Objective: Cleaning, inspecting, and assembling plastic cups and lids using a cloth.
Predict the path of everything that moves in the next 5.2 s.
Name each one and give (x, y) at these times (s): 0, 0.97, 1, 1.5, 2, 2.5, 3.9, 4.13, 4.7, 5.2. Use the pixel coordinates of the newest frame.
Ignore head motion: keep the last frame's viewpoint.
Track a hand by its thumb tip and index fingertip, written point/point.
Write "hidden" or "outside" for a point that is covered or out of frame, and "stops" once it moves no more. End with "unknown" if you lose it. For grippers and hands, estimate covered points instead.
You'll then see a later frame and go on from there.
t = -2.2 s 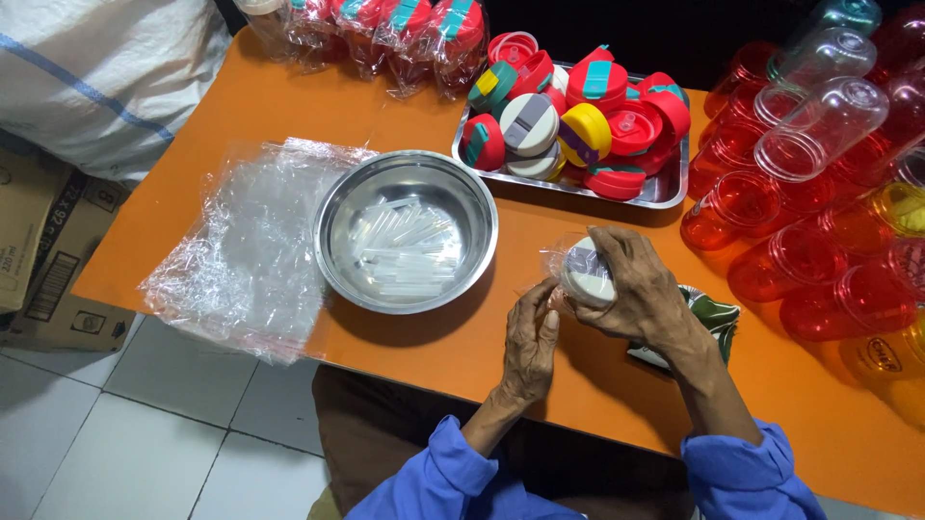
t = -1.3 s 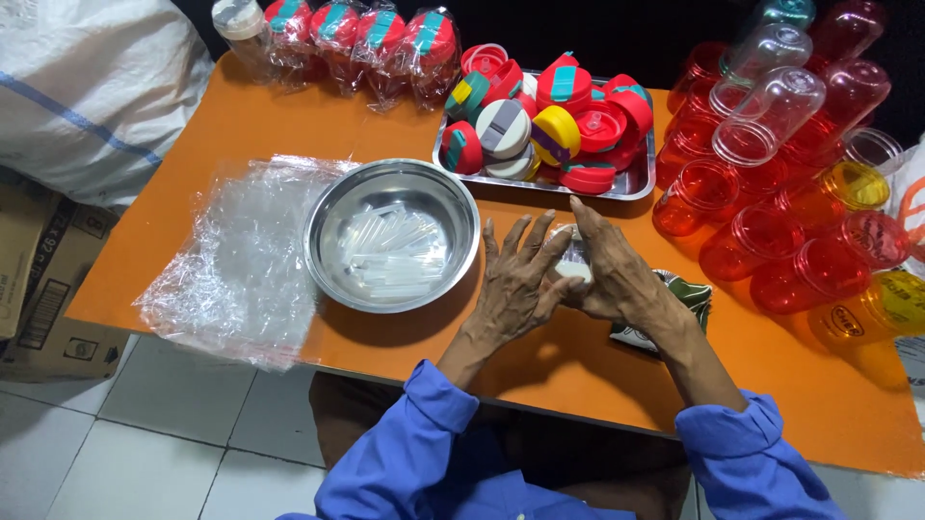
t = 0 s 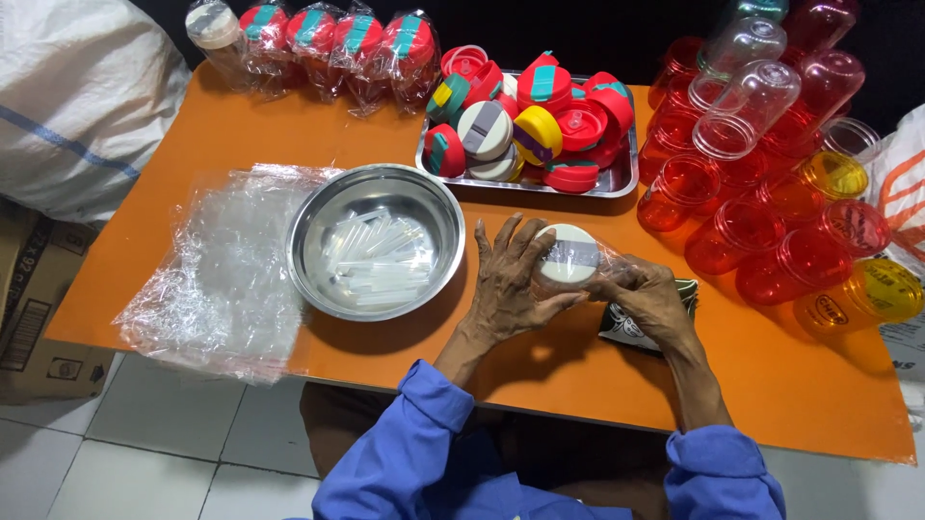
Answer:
left hand: (585, 297)/(556, 236) (576, 292)/(553, 232) (575, 292)/(553, 231) (573, 285)/(556, 230) (571, 300)/(546, 218) (567, 330)/(538, 228) (554, 294)/(564, 225) (552, 295)/(563, 225) (564, 301)/(572, 212) (569, 298)/(578, 223)
right hand: (582, 286)/(594, 285) (548, 293)/(575, 217) (546, 295)/(571, 219) (553, 291)/(577, 227) (553, 286)/(575, 223) (574, 287)/(583, 213) (569, 300)/(562, 216) (569, 299)/(567, 219) (568, 307)/(568, 206) (580, 301)/(579, 218)

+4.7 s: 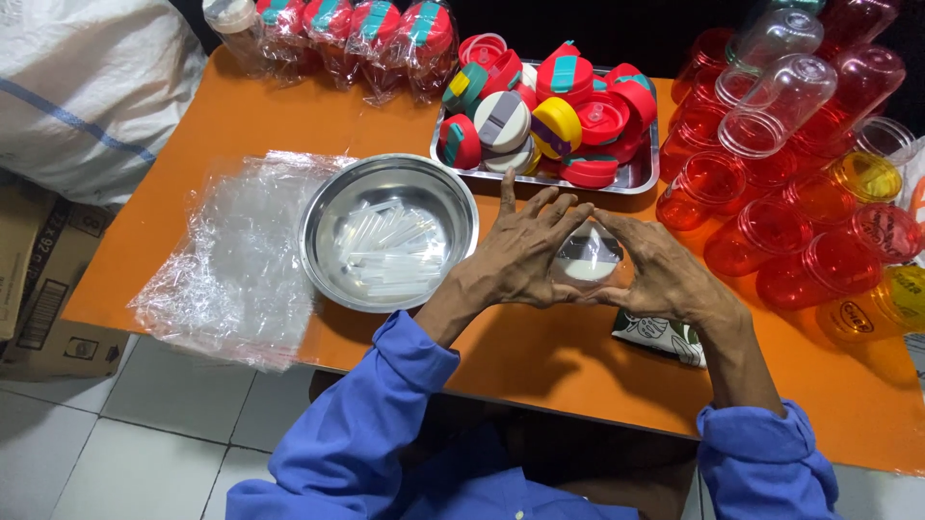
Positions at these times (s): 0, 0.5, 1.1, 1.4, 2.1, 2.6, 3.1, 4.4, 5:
plastic-wrapped clear cup with white lid: (587, 257) (588, 255) (591, 257) (582, 252) (572, 224) (461, 101) (382, 44) (416, 74) (417, 75)
left hand: (578, 299)/(590, 208) (583, 295)/(594, 220) (587, 295)/(591, 220) (588, 292)/(585, 216) (581, 266)/(571, 193) (480, 122)/(440, 74) (415, 66)/(338, 16) (429, 89)/(378, 55) (437, 85)/(377, 50)
right hand: (582, 305)/(585, 202) (594, 299)/(596, 215) (592, 290)/(589, 213) (593, 287)/(592, 202) (577, 269)/(599, 169) (544, 227)/(578, 165) (505, 261)/(523, 217) stops

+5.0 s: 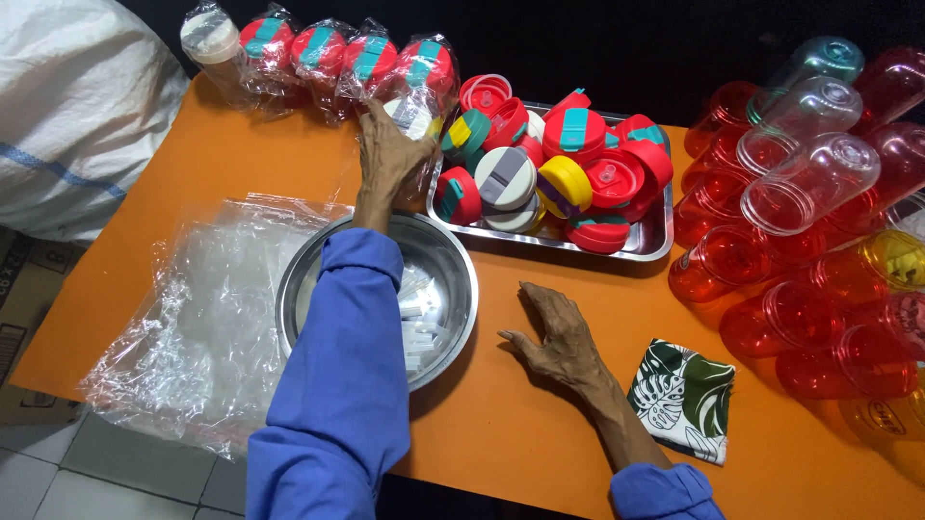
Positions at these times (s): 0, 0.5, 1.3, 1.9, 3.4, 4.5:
left hand: (435, 134)/(371, 94) (446, 143)/(368, 94) (419, 145)/(392, 114) (564, 333)/(556, 325) (549, 318)/(547, 321) (554, 331)/(558, 314)
right hand: (503, 337)/(523, 286) (503, 335)/(523, 286) (510, 327)/(527, 286) (540, 312)/(546, 275) (563, 293)/(565, 294) (567, 304)/(561, 303)

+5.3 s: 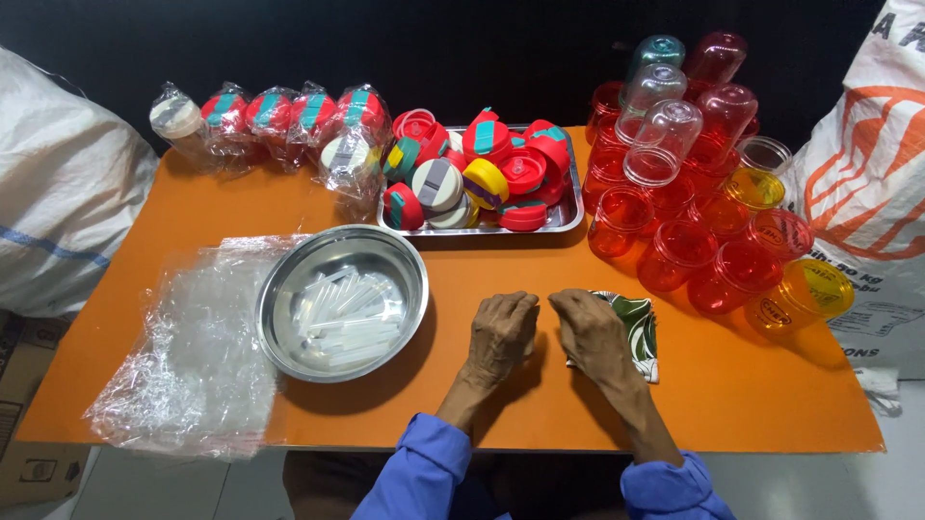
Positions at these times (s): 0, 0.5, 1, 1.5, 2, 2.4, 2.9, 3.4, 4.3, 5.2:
green and white leaf-patterned cloth: (627, 332) (601, 330) (612, 332) (605, 329) (605, 330) (631, 335) (613, 330) stops
yellow translucent plastic cup: (799, 296) (799, 296) (799, 296) (799, 296) (799, 296) (799, 296) (799, 296) (799, 296) (808, 311) (559, 295)
left hand: (536, 309)/(535, 299) (582, 313)/(575, 318) (607, 321)/(612, 307) (600, 329)/(598, 300) (597, 325)/(597, 295) (617, 323)/(621, 291) (677, 334)/(685, 297) (708, 347)/(721, 297) (734, 368)/(753, 319) (518, 265)/(551, 272)
right hand: (560, 307)/(549, 306) (587, 299)/(586, 300) (614, 306)/(609, 300) (606, 315)/(624, 298) (604, 314)/(614, 300) (642, 300)/(643, 297) (689, 303)/(687, 295) (781, 307)/(888, 286) (780, 315)/(877, 282) (532, 318)/(597, 257)

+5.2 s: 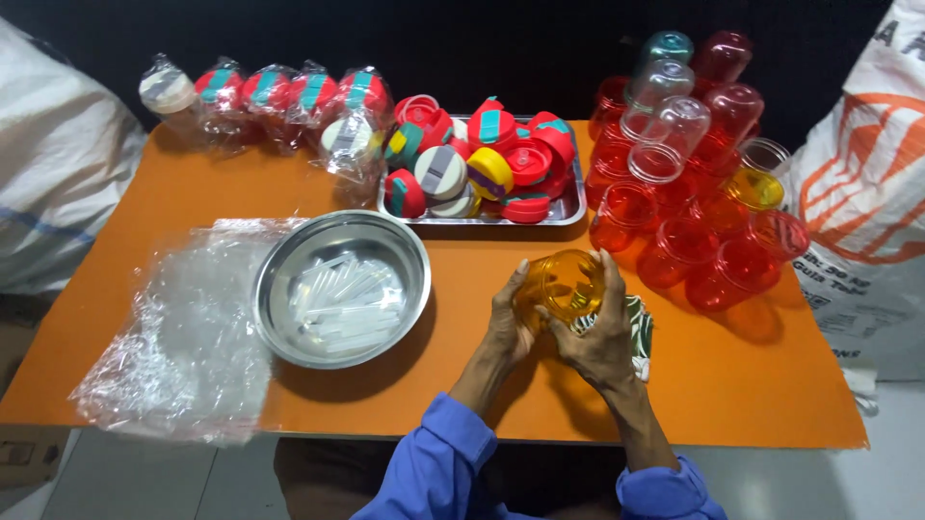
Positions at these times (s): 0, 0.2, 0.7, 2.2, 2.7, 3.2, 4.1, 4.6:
green and white leaf-patterned cloth: (626, 331) (626, 331) (605, 319) (519, 266) (504, 277) (502, 274) (481, 277) (472, 270)
yellow translucent plastic cup: (559, 287) (523, 274) (497, 275) (485, 277) (509, 281) (503, 279) (495, 284) (496, 279)
left hand: (522, 256)/(554, 265) (488, 253)/(517, 257) (462, 251)/(498, 248) (479, 245)/(488, 242) (498, 264)/(502, 253) (488, 254)/(496, 249) (470, 250)/(496, 251) (474, 249)/(496, 246)
right hand: (536, 309)/(604, 250) (533, 338)/(585, 281) (613, 343)/(603, 331) (509, 298)/(503, 285) (482, 328)/(490, 316) (496, 317)/(482, 328) (549, 289)/(503, 262) (483, 261)/(458, 296)

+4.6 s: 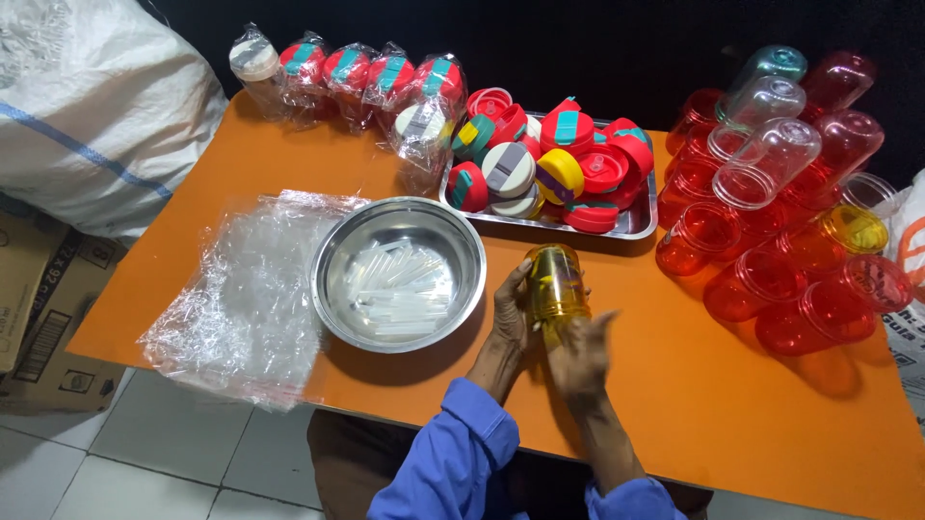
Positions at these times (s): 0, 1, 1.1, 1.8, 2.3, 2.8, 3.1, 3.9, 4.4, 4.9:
green and white leaf-patterned cloth: (555, 280) (559, 286) (559, 284) (560, 276) (563, 277) (546, 311) (562, 336) (570, 243) (563, 243) (553, 277)
yellow translucent plastic cup: (558, 289) (559, 291) (558, 290) (561, 283) (562, 282) (548, 272) (547, 271) (552, 304) (552, 297) (538, 326)
left hand: (541, 255)/(563, 254) (556, 263)/(567, 265) (551, 270)/(570, 259) (539, 256)/(553, 254) (554, 257)/(567, 258) (538, 254)/(558, 250) (520, 250)/(559, 255) (546, 269)/(568, 265) (543, 260)/(564, 258) (545, 262)/(560, 261)
right hand: (557, 270)/(522, 301) (509, 319)/(544, 354) (510, 320)/(542, 354) (544, 309)/(540, 326) (531, 325)/(545, 344) (541, 311)/(555, 284) (586, 329)/(588, 311) (563, 270)/(551, 248) (576, 264)/(560, 239) (532, 340)/(517, 291)

